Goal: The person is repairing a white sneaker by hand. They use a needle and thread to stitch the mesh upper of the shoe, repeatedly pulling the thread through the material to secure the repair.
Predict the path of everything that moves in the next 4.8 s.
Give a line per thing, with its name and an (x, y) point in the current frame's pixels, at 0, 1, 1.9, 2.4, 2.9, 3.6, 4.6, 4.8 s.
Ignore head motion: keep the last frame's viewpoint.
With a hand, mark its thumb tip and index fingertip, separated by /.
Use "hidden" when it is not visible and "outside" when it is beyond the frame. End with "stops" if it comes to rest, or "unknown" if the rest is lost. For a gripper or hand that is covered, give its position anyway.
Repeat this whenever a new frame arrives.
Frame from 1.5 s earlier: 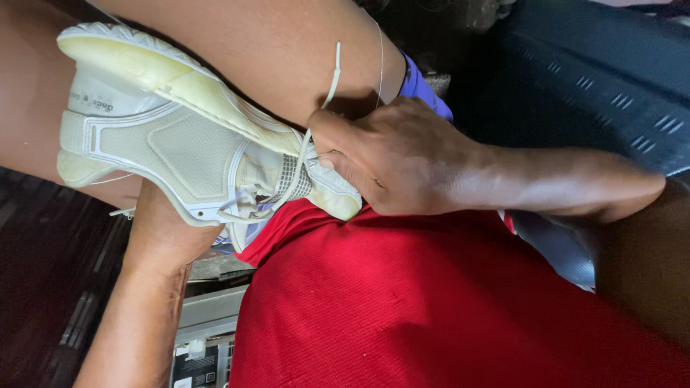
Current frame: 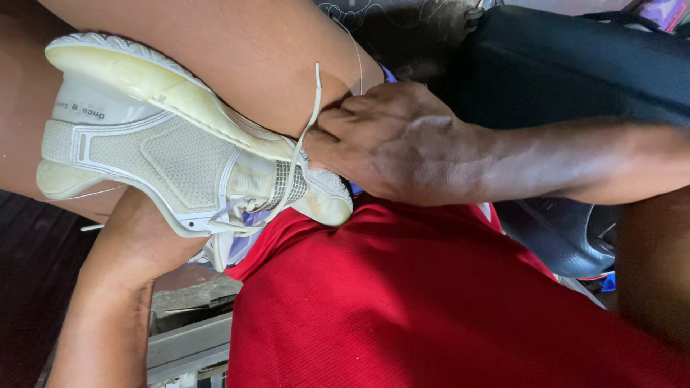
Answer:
stitching awl with brass collar: hidden hidden (328, 154) hidden hidden hidden (390, 140) (395, 133)
thin white thread: (358, 59) (358, 59) (366, 52) (362, 59) (368, 57) (365, 41) (319, 162) (319, 157)
left hand: (236, 195)/(229, 164) (235, 195)/(230, 169) (226, 198)/(222, 174) (144, 231)/(131, 214) (314, 169)/(309, 153) (302, 179)/(294, 168) (301, 175)/(314, 115) (307, 167)/(312, 108)
right hand: (328, 166)/(330, 144) (330, 161)/(331, 140) (339, 162)/(358, 117) (346, 170)/(377, 132) (348, 174)/(365, 141) (346, 151)/(341, 130) (355, 166)/(357, 153) (361, 160)/(359, 149)

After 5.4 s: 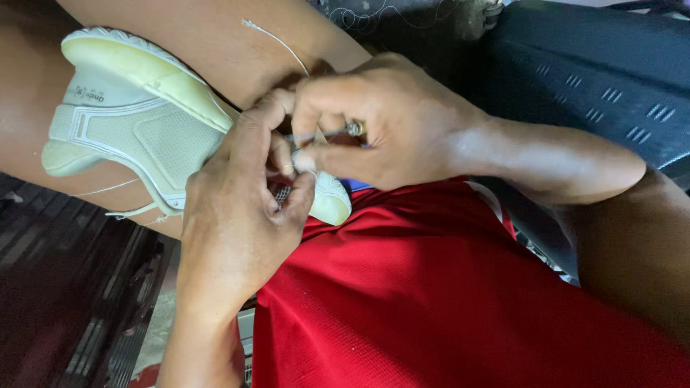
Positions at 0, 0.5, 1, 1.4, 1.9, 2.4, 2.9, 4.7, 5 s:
stitching awl with brass collar: (351, 129) (348, 139) (346, 148) (344, 155) (315, 169) (380, 157) (358, 143) hidden hidden
thin white thread: (302, 69) (348, 84) (322, 170) (315, 167) (310, 169) (329, 167) (304, 154) (340, 87) (285, 116)
left hand: (306, 176)/(290, 96) (322, 183)/(273, 64) (322, 185)/(264, 62) (321, 181)/(254, 69) (318, 184)/(251, 76) (302, 162)/(245, 91) (318, 180)/(295, 95) (326, 189)/(263, 70) (326, 189)/(259, 65)
right hand: (312, 161)/(314, 141) (447, 60)/(442, 45) (319, 156)/(315, 155) (327, 152)/(315, 142) (308, 157)/(309, 157) (357, 171)/(349, 154) (329, 166)/(326, 155) (449, 29)/(431, 3) (430, 82)/(410, 53)

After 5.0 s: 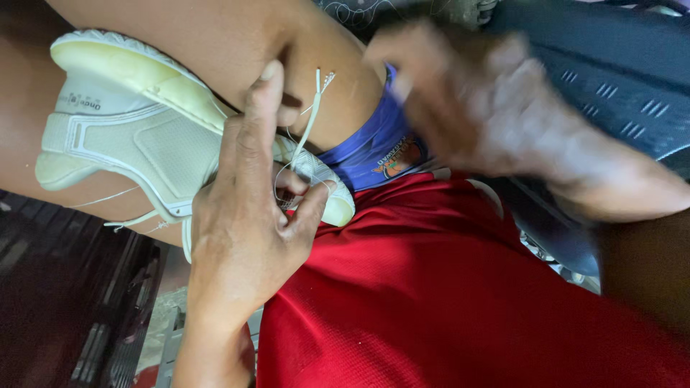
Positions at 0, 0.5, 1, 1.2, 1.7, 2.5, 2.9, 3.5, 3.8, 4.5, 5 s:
white sneaker: (192, 140) (192, 138) (197, 145) (198, 148) (193, 150) (210, 147) (203, 153) (195, 152) (195, 155) (207, 154) (207, 153)
stitching awl with brass collar: hidden hidden (356, 163) (345, 171) (338, 166) (340, 167) (339, 167) (340, 163) (338, 165) (337, 165) (342, 159)
left hand: (327, 192)/(260, 67) (315, 196)/(261, 81) (121, 232)/(125, 209) (204, 215)/(200, 195) (229, 197)/(220, 167) (245, 192)/(243, 172) (241, 192)/(233, 177) (237, 193)/(225, 180) (233, 193)/(229, 166) (248, 194)/(242, 161) (250, 198)/(244, 170)
right hand: (430, 83)/(411, 55) (341, 179)/(308, 145) (338, 203)/(301, 139) (320, 216)/(290, 145) (311, 210)/(278, 145) (305, 207)/(273, 142) (307, 208)/(275, 140) (311, 207)/(277, 139) (312, 205)/(275, 143) (307, 202)/(273, 142) (309, 199)/(278, 141)

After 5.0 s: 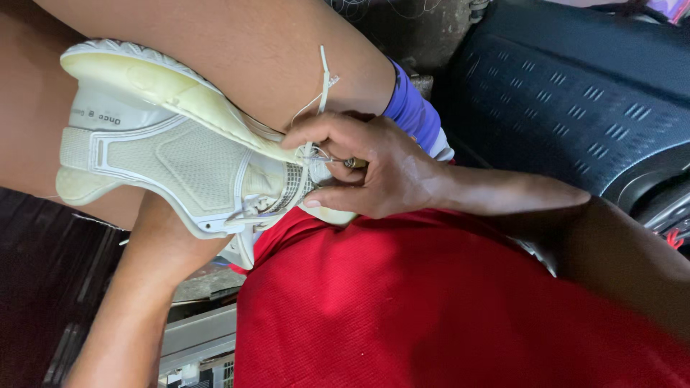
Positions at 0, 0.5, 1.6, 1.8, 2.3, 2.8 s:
stitching awl with brass collar: (351, 163) (352, 166) (368, 154) hidden hidden hidden
thin white thread: (305, 109) (305, 109) (288, 118) (268, 117) (268, 117) (250, 96)
left hand: (253, 197)/(246, 168) (243, 197)/(241, 174) (243, 194)/(237, 170) (244, 193)/(238, 170) (242, 187)/(234, 166) (240, 188)/(236, 169)
right hand: (316, 201)/(288, 143) (325, 206)/(286, 120) (367, 195)/(329, 90) (364, 174)/(330, 87) (336, 196)/(324, 169) (314, 150)/(264, 135)

